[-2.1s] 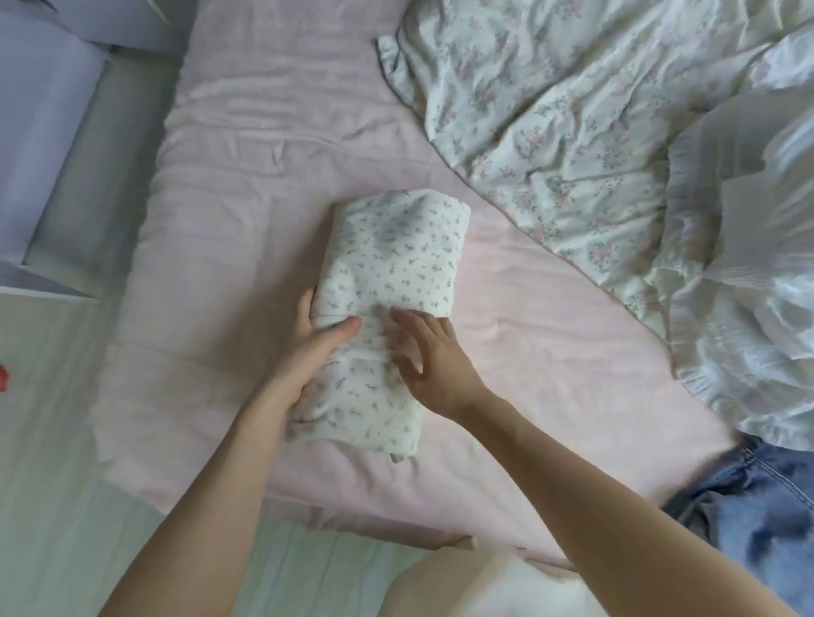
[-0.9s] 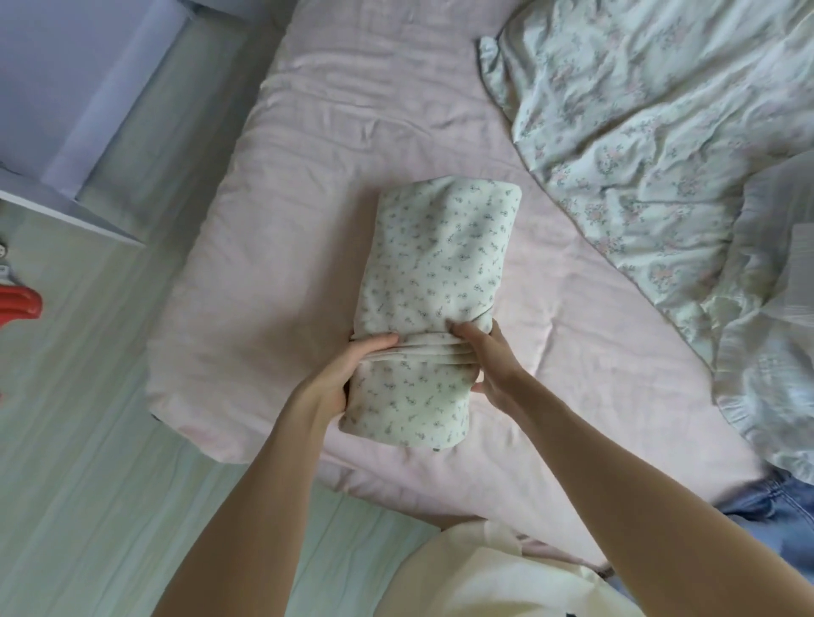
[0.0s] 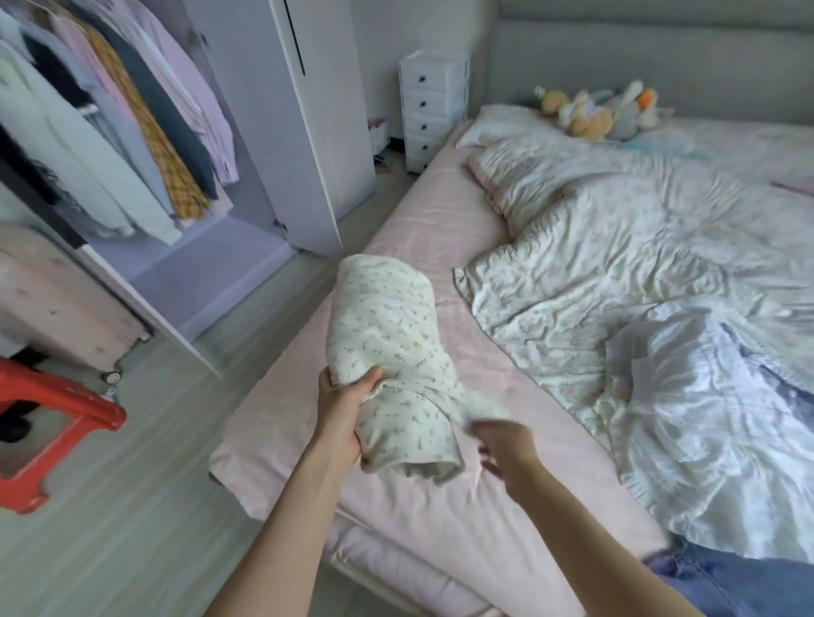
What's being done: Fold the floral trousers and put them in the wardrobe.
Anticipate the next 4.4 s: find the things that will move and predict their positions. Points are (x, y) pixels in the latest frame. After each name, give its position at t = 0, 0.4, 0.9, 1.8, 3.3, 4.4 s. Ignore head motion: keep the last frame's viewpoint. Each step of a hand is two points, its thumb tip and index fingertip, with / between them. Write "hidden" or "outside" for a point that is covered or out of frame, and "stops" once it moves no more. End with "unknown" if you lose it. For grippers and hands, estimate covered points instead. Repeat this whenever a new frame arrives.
white floral trousers: (394, 366) (328, 395) (51, 385) outside (157, 51) outside
left hand: (385, 368)/(354, 359) (282, 429)/(291, 395) outside/(3, 373) outside (119, 36)/(144, 58) outside
right hand: (476, 433)/(470, 432) (384, 390)/(378, 383) (55, 375)/(75, 378) (15, 193)/(7, 99) (144, 17)/(147, 9) outside

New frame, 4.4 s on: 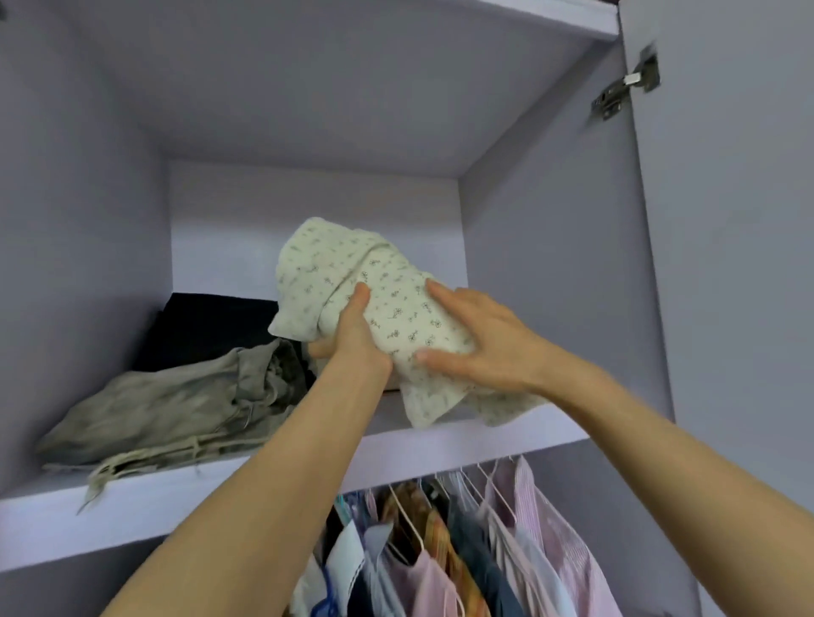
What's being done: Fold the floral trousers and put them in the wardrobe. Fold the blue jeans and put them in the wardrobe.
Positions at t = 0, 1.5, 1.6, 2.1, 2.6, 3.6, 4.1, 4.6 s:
white floral trousers: (388, 318) (378, 344) (379, 338) (408, 338) hidden hidden hidden hidden
left hand: (374, 280)/(367, 312) (363, 334)/(351, 322) (365, 331)/(356, 314) (378, 353)/(367, 323) outside unknown
right hand: (415, 353)/(424, 275) (386, 345)/(389, 325) (394, 345)/(395, 321) (421, 351)/(407, 345) outside unknown

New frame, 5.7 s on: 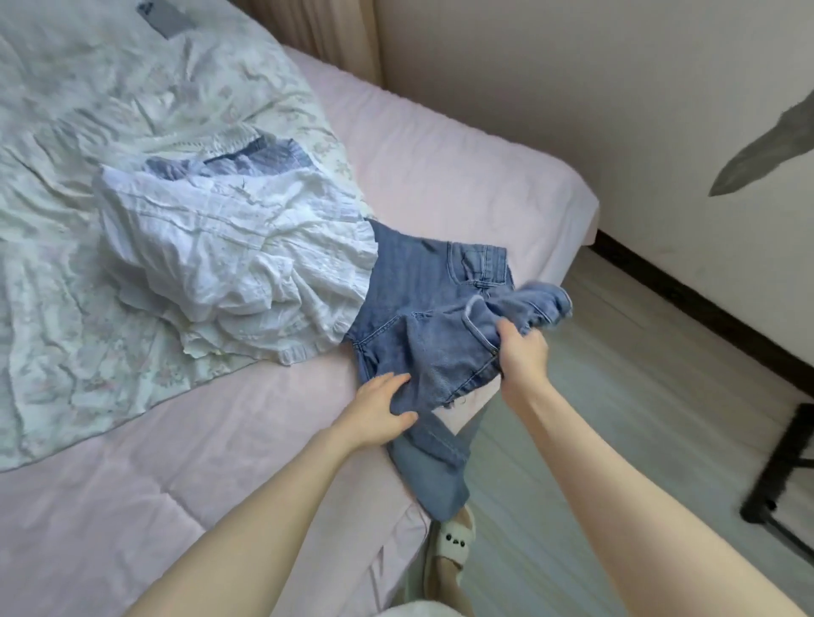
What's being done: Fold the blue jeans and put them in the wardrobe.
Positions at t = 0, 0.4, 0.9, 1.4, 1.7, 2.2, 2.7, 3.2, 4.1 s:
blue jeans: (432, 337) (361, 284) hidden hidden outside hidden hidden hidden hidden
left hand: (414, 409)/(404, 369) (244, 266)/(255, 252) unknown
right hand: (499, 321)/(498, 316) outside/(274, 23) unknown

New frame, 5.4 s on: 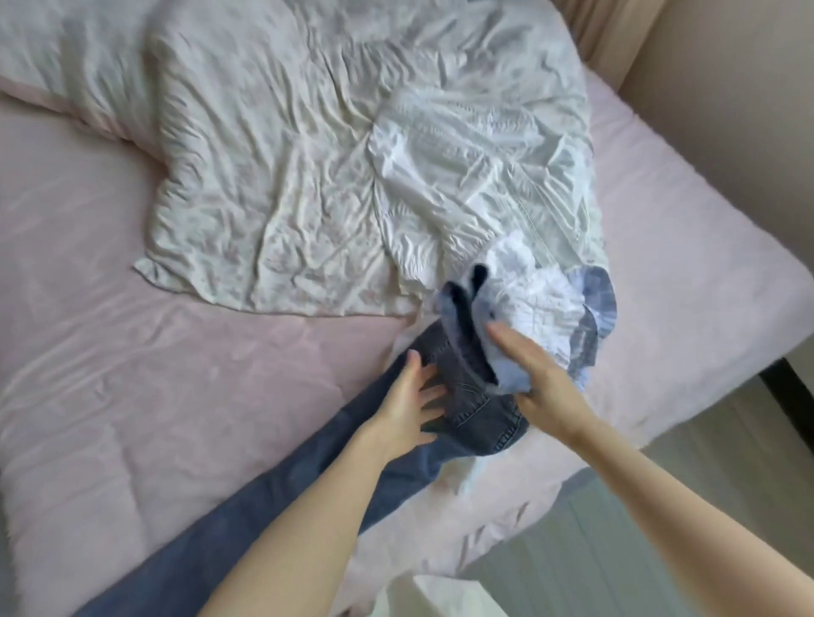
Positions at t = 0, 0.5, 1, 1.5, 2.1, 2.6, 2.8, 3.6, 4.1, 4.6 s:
blue jeans: (401, 439) (343, 473) (315, 510) (295, 510) (215, 580) (242, 558) (264, 553) (283, 555) (255, 573) (245, 570)
left hand: (419, 347)/(455, 369) (381, 410)/(358, 406) (384, 467)/(385, 419) (349, 442)/(363, 442) (247, 544)/(226, 540) (316, 480)/(312, 443) (320, 450)/(317, 452) (361, 445)/(343, 429) (337, 476)/(316, 467) (301, 434)/(285, 452)
right hand: (511, 380)/(490, 323) (435, 445)/(422, 419) (449, 423)/(444, 397) (381, 483)/(397, 440) (332, 495)/(323, 475) (333, 513)/(358, 517) (335, 514)/(338, 536) (359, 505)/(369, 497) (330, 527)/(335, 530) (343, 538)/(344, 545)

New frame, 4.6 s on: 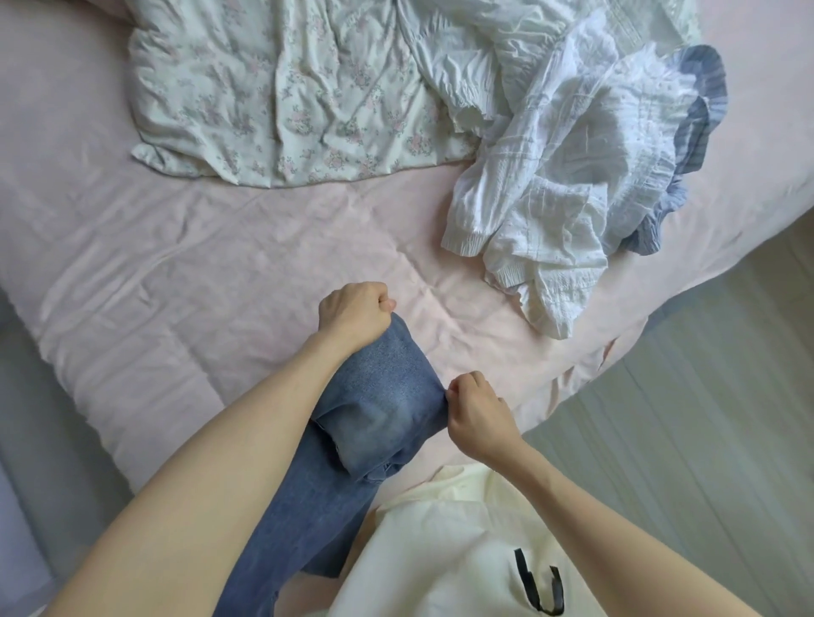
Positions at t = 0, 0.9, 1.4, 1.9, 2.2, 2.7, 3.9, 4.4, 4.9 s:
blue jeans: (362, 426) (298, 469) (240, 533) (251, 528) (228, 529) outside hidden hidden hidden
left hand: (385, 295)/(374, 312) (280, 409)/(301, 391) (237, 518)/(179, 528) (259, 530)/(262, 551) (212, 557)/(209, 555) outside unknown
right hand: (452, 385)/(452, 394) (348, 455)/(341, 396) (273, 479)/(261, 468) (300, 480)/(297, 455) (292, 451)/(287, 446) outside unknown

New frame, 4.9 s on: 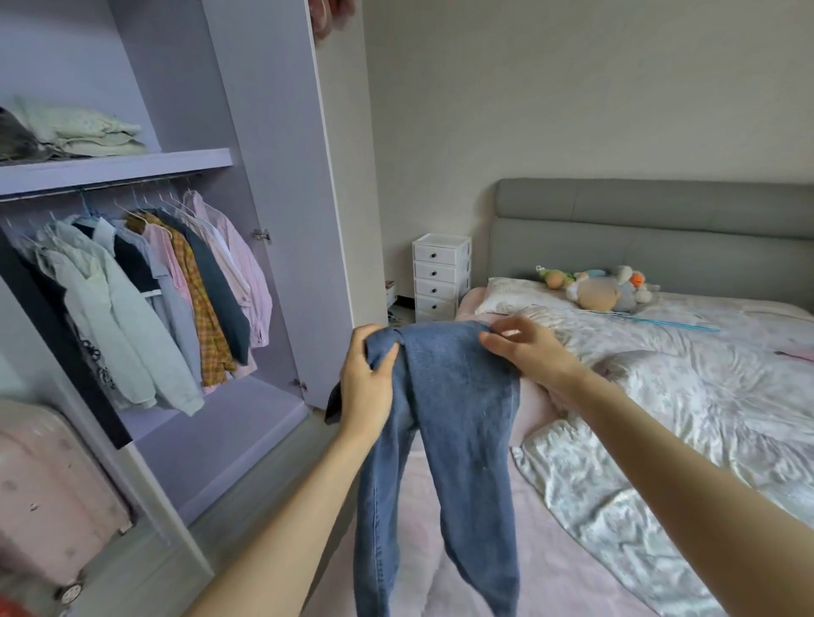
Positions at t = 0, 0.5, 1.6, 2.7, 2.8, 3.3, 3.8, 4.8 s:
blue jeans: (443, 426) (432, 469) (437, 383) (458, 375) (458, 371) (454, 294) (445, 510) (422, 597)
left hand: (392, 341)/(391, 332) (428, 334)/(422, 326) (394, 314)/(419, 285) (390, 257)/(405, 258) (402, 258)/(414, 255) (433, 200)/(416, 171) (432, 554)/(428, 517) outside/(384, 589)
right hand: (475, 331)/(483, 329) (443, 399)/(465, 375) (504, 336)/(509, 316) (469, 269)/(478, 252) (467, 266)/(475, 244) (482, 184)/(492, 165) (489, 540)/(484, 501) outside

